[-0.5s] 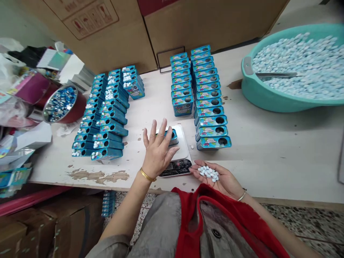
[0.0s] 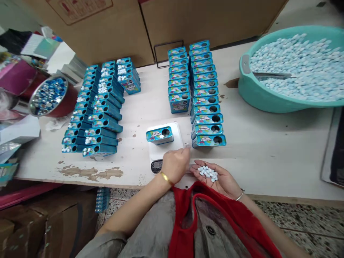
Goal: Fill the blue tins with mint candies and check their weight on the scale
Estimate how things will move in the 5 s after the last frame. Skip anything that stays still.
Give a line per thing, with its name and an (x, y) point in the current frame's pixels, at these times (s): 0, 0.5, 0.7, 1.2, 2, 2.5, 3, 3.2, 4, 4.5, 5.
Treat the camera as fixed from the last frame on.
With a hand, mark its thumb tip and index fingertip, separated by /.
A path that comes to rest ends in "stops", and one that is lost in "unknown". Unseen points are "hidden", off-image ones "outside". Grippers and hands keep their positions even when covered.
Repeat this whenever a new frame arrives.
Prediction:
blue mint tin: (160, 135) (160, 135) (160, 135) (160, 135) (176, 107) (177, 112) stops
blue mint tin: (130, 82) (130, 82) (130, 82) (130, 82) (130, 82) (122, 81) (131, 112) (137, 135) (130, 142) stops
handful of pale blue mints: (208, 173) (209, 181) (208, 180) (206, 179) (204, 172) (194, 160) (177, 154) (167, 154) (177, 181) (163, 175) (148, 156)
right hand: (205, 166)/(197, 162) (204, 172)/(200, 170) (202, 171)/(197, 170) (200, 169)/(194, 168) (198, 163)/(193, 162) (189, 152)/(184, 150) (171, 145)/(167, 145) (162, 146)/(158, 146) (170, 170)/(166, 169) (159, 166)/(153, 165) (145, 147)/(138, 146)

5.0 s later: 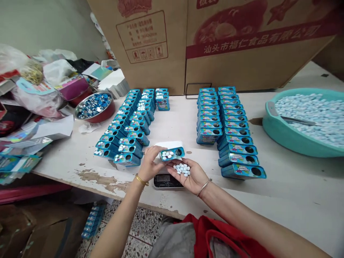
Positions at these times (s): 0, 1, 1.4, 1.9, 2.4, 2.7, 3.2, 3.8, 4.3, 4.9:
handful of pale blue mints: (182, 169) (199, 174) (206, 182) (203, 181) (194, 167) (196, 167) (201, 176) (208, 188) (203, 179) (199, 172)
left hand: (167, 159)/(168, 151) (165, 157)/(162, 144) (142, 150)/(146, 143) (154, 152)/(153, 142) (173, 162)/(182, 154) (172, 161)/(174, 151) (168, 156)/(162, 143) (204, 189)/(205, 189) (196, 179)/(201, 179) (176, 148)/(178, 146)
right hand: (179, 160)/(174, 158) (197, 166)/(191, 161) (203, 173)/(196, 168) (201, 173)/(193, 168) (191, 158)/(188, 154) (193, 158)/(188, 154) (198, 168)/(192, 164) (203, 178)/(199, 173) (201, 170)/(196, 165) (198, 164)/(192, 159)

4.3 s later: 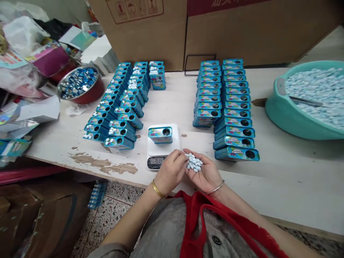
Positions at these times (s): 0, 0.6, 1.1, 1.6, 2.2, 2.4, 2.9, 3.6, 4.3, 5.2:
blue mint tin: (160, 134) (164, 134) (198, 125) (206, 123) stops
blue mint tin: (158, 79) (158, 79) (158, 79) (153, 72) (161, 108) (166, 133) (161, 133) stops
handful of pale blue mints: (194, 163) (191, 156) (199, 162) (201, 158) (203, 161) (202, 167) (207, 176) (196, 166) (165, 153) (194, 167)
left hand: (187, 163)/(191, 163) (167, 132)/(168, 130) (199, 129)/(202, 118) (173, 81)/(170, 72) (164, 104)/(162, 103) (168, 130)/(166, 129) (142, 126)/(140, 123) (145, 137)/(142, 128) (158, 136)/(159, 135) (127, 133)/(128, 130)
right hand: (192, 154)/(188, 149) (190, 148)/(184, 143) (197, 153)/(191, 152) (200, 148)/(192, 149) (201, 152)/(194, 151) (199, 159)/(192, 156) (204, 167)/(196, 163) (194, 158)/(186, 155) (162, 145)/(156, 146) (190, 160)/(184, 157)

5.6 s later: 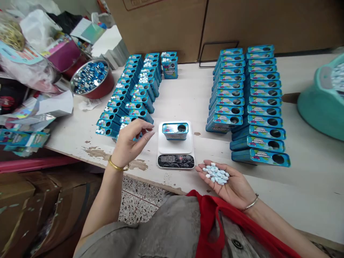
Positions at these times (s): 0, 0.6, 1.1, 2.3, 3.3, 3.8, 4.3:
blue mint tin: (175, 130) (181, 127) (176, 127) (176, 127) (181, 127) (219, 127) (220, 128)
blue mint tin: (170, 67) (170, 67) (170, 67) (170, 67) (170, 67) (170, 67) (168, 59)
handful of pale blue mints: (217, 174) (205, 162) (203, 159) (210, 156) (206, 163) (208, 164) hidden
left hand: (154, 133)/(155, 129) (186, 141)/(192, 126) (195, 154)/(198, 152) (163, 134)/(167, 127) (184, 132)/(185, 119) (221, 128)/(223, 110) (171, 61)/(172, 60)
right hand: (213, 166)/(206, 162) (201, 152)/(193, 148) (198, 148)/(193, 141) (208, 148)/(200, 143) (203, 153)/(195, 151) (203, 152)/(196, 152) unknown

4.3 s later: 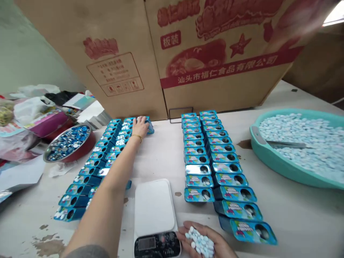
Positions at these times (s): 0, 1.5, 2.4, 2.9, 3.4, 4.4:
blue mint tin: (146, 127) (152, 210) (161, 218) (154, 216) (145, 203) (150, 209)
handful of pale blue mints: hidden outside (173, 242) (179, 235) (284, 183) hidden
left hand: (148, 130)/(150, 128) outside (155, 231)/(157, 218) (151, 227)/(149, 220) (144, 218)/(127, 191) (130, 240)/(130, 228)

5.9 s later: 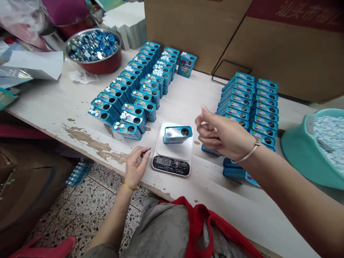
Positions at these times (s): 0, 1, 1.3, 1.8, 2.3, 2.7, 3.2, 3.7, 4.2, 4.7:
blue mint tin: (177, 134) (176, 133) (182, 137) (183, 140) (184, 140) (187, 138) (191, 137) (225, 158) (215, 152) (215, 152)
blue mint tin: (187, 64) (187, 64) (187, 64) (187, 64) (187, 64) (187, 64) (187, 64) (187, 64) (187, 64) (194, 56)
few pale blue mints: hidden hidden (200, 155) (207, 161) (212, 163) (212, 162) (216, 162) (218, 191) (215, 184) (213, 178)
left hand: (150, 153)/(152, 151) (174, 143)/(164, 120) (177, 144)/(189, 139) (179, 148)/(193, 147) (186, 148)/(198, 149) (189, 149)/(200, 149) (194, 148)/(205, 149) (226, 163)/(233, 154) (214, 91)/(217, 77) (197, 55)/(197, 54)
right hand: (196, 111)/(197, 127) (197, 128)/(196, 132) (199, 140)/(198, 146) (206, 149)/(204, 152) (209, 147)/(203, 156) (212, 148)/(206, 155) (213, 152)/(211, 156) (216, 177)/(203, 179) unknown

